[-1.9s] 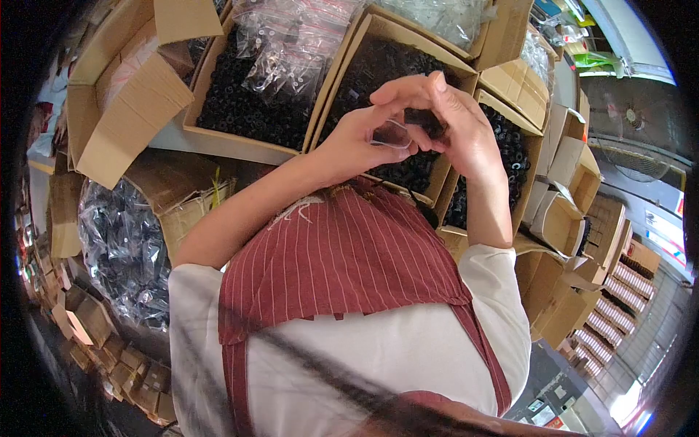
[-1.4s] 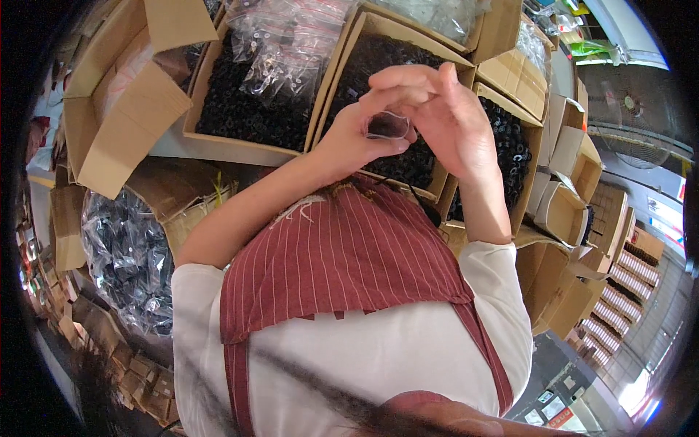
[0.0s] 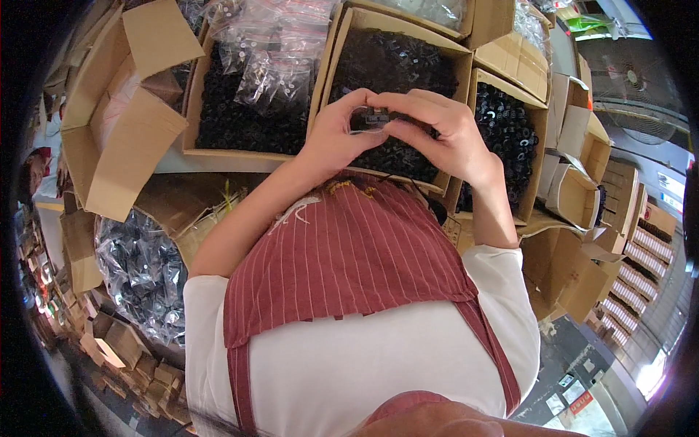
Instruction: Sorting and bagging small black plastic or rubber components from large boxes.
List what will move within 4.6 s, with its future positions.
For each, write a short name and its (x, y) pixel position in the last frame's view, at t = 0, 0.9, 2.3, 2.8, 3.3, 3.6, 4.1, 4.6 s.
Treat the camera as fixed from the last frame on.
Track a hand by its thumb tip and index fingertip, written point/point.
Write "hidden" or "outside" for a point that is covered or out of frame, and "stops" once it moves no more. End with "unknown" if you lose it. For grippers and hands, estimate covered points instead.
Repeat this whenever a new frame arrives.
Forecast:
small clear zip bag: (369, 119) (361, 114) (353, 115) (379, 134) (380, 128) (378, 120) (385, 125) (385, 122)
handful of black round washers: hidden hidden (500, 130) (433, 107) (400, 103) (406, 102) stops
left hand: (387, 135)/(390, 107) (383, 126)/(385, 103) (375, 126)/(379, 109) (397, 149)/(402, 130) (404, 143)/(401, 122) (398, 134)/(394, 113) (405, 136)/(401, 117) (399, 134)/(399, 107)
right hand: (394, 124)/(382, 91) (475, 111)/(490, 98) (527, 144)/(516, 106) (454, 133)/(444, 86) (411, 122)/(415, 102) (402, 119)/(406, 102) (412, 120)/(415, 98) (416, 122)/(425, 99)

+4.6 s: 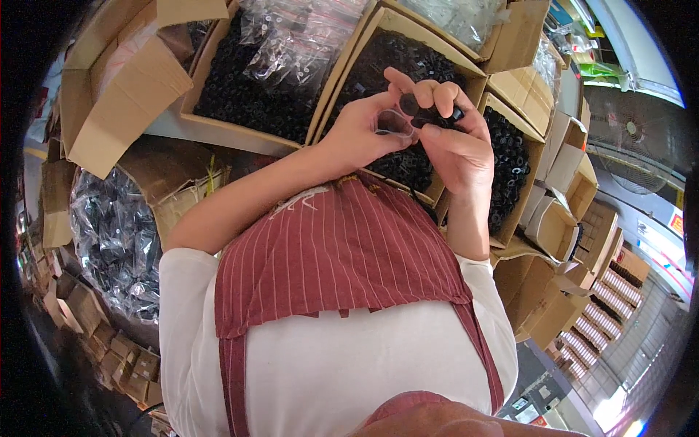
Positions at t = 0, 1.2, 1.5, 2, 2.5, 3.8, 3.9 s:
handful of black round washers: (428, 113) (445, 114) (449, 106) (433, 100) (435, 121) hidden hidden
left hand: (406, 140)/(411, 113) (406, 132)/(409, 108) (412, 142)/(417, 121) (405, 145)/(413, 119) (407, 147)/(412, 123) (406, 137)/(426, 108) (403, 128)/(421, 104)
right hand: (433, 132)/(446, 111) (426, 132)/(437, 120) (426, 120)/(430, 112) (443, 132)/(419, 71) (418, 136)/(393, 71) (431, 123)/(436, 115) (427, 121)/(430, 113)

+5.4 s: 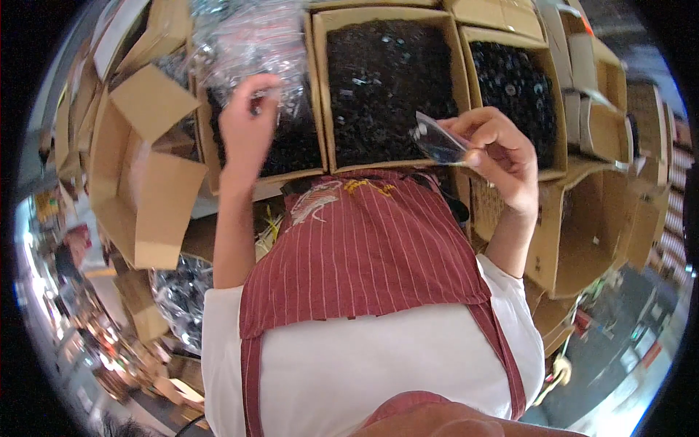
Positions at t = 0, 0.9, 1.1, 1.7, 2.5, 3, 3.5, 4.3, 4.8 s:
small clear zip bag: hidden (313, 107) (325, 119) (347, 129) (325, 123) (341, 122) (383, 121) (379, 121) (375, 119)
handful of black plastic clips: hidden hidden hidden hidden hidden (425, 90) (415, 110) (409, 98) (407, 112)
left hand: (280, 97)/(277, 84) (309, 112)/(295, 97) (333, 122)/(315, 96) (346, 124)/(344, 95) (352, 121)/(342, 110) (365, 123)/(357, 109) (398, 128)/(390, 105) (390, 119)/(381, 97) (394, 122)/(387, 103)
right hand: (470, 153)/(477, 152) (413, 109)/(398, 89) (369, 117)/(342, 105) (387, 149)/(354, 138) (386, 139)/(380, 115) (425, 76)/(405, 76) (426, 96)/(404, 94) (399, 74)/(385, 82) (396, 94)/(379, 98)

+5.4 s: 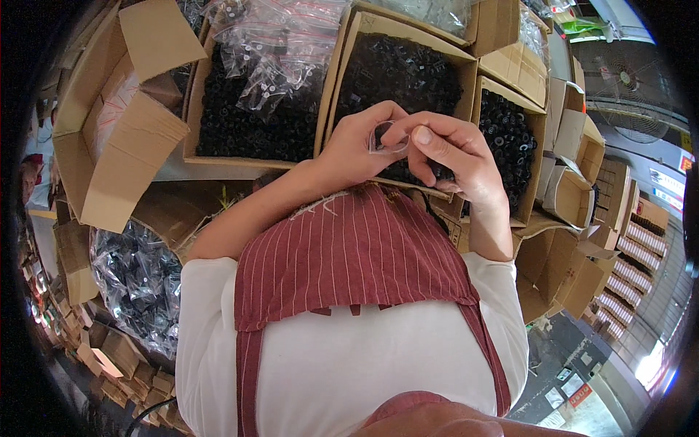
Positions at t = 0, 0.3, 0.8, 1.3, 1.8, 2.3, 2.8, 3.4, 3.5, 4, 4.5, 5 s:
small clear zip bag: (388, 138) (392, 141) (392, 136) (389, 137) (376, 128) (381, 126) (418, 142) (411, 136) (412, 133) (416, 138) (402, 132) (402, 132)
handful of black plastic clips: (440, 169) (449, 157) (426, 145) hidden hidden hidden hidden hidden hidden hidden hidden hidden
handful of black round washers: hidden hidden hidden hidden hidden (504, 149) (457, 126) hidden hidden hidden hidden hidden
left hand: (409, 151)/(408, 129) (408, 157)/(415, 121) (405, 156)/(413, 122) (405, 155)/(407, 137) (396, 137)/(398, 122) (401, 141)/(401, 130) (429, 160)/(434, 141) (428, 157)/(434, 138) (427, 154)/(433, 138) (427, 155)/(433, 141) (415, 148)/(419, 134) (415, 149)/(420, 134)
right hand: (418, 132)/(390, 133) (434, 109)/(390, 109) (443, 106)/(389, 93) (480, 104)/(461, 74) (472, 136)/(476, 131) (518, 145)/(501, 125) (495, 116)/(453, 87) (511, 109)/(506, 97) (496, 114)/(502, 100) (467, 130)/(475, 105) (524, 141)/(506, 128) (516, 141)/(497, 124)

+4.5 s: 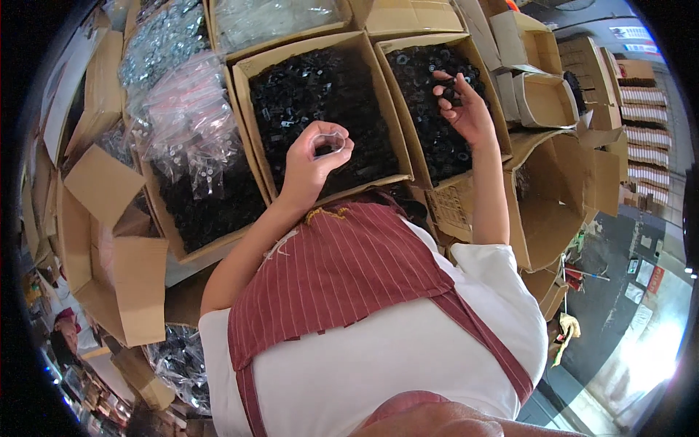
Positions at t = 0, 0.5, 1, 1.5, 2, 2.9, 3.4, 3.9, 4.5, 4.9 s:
small clear zip bag: (328, 145) (329, 145) (345, 148) (340, 149) (339, 138) (339, 166) (438, 224) hidden hidden hidden
small clear zip bag: hidden hidden hidden hidden hidden hidden hidden (205, 187) (262, 172) (274, 167)
handful of black round washers: (451, 92) (437, 103) (390, 112) hidden hidden hidden hidden hidden hidden hidden
left hand: (348, 152)/(344, 137) (349, 152)/(346, 136) (365, 159)/(362, 139) (359, 157)/(350, 116) (328, 139)/(334, 117) (312, 149)/(312, 146) (202, 160)/(196, 142) (189, 183)/(188, 179) (288, 182)/(257, 170) (292, 167)/(280, 158)
right hand: (460, 76)/(436, 74) (447, 83)/(418, 78) (420, 68)/(376, 73) (349, 99)/(326, 112) (359, 133)/(357, 125) (377, 171)/(377, 165) (451, 212)/(444, 200) (380, 164)/(371, 152) (314, 187)/(273, 188) (306, 123)/(302, 105)

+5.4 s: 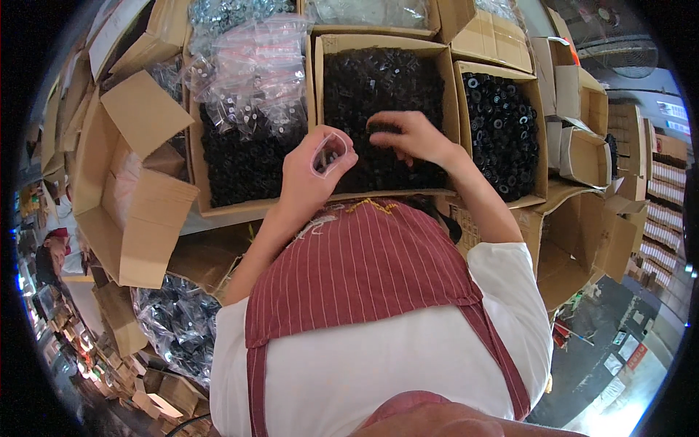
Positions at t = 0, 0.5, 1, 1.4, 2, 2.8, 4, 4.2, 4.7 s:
small clear zip bag: (329, 154) (326, 151) (335, 152) (351, 151) (380, 150) (360, 141) (359, 140) (352, 136) (352, 137)
handful of black plastic clips: (383, 129) (402, 126) (411, 110) (421, 124) (396, 134) hidden hidden hidden hidden
left hand: (353, 157)/(347, 148) (347, 148)/(345, 141) (356, 151)/(354, 145) (366, 153)/(365, 145) (400, 162)/(398, 135) (390, 155)/(388, 135) (381, 147)/(380, 135) (376, 143)/(372, 131) (374, 141)/(372, 132)
right hand: (373, 142)/(368, 129) (432, 94)/(386, 103) (410, 120)/(399, 101) (413, 134)/(407, 98) (420, 148)/(384, 114) (374, 164)/(375, 136) (425, 106)/(402, 113) (424, 94)/(397, 99) (425, 93)/(406, 88)

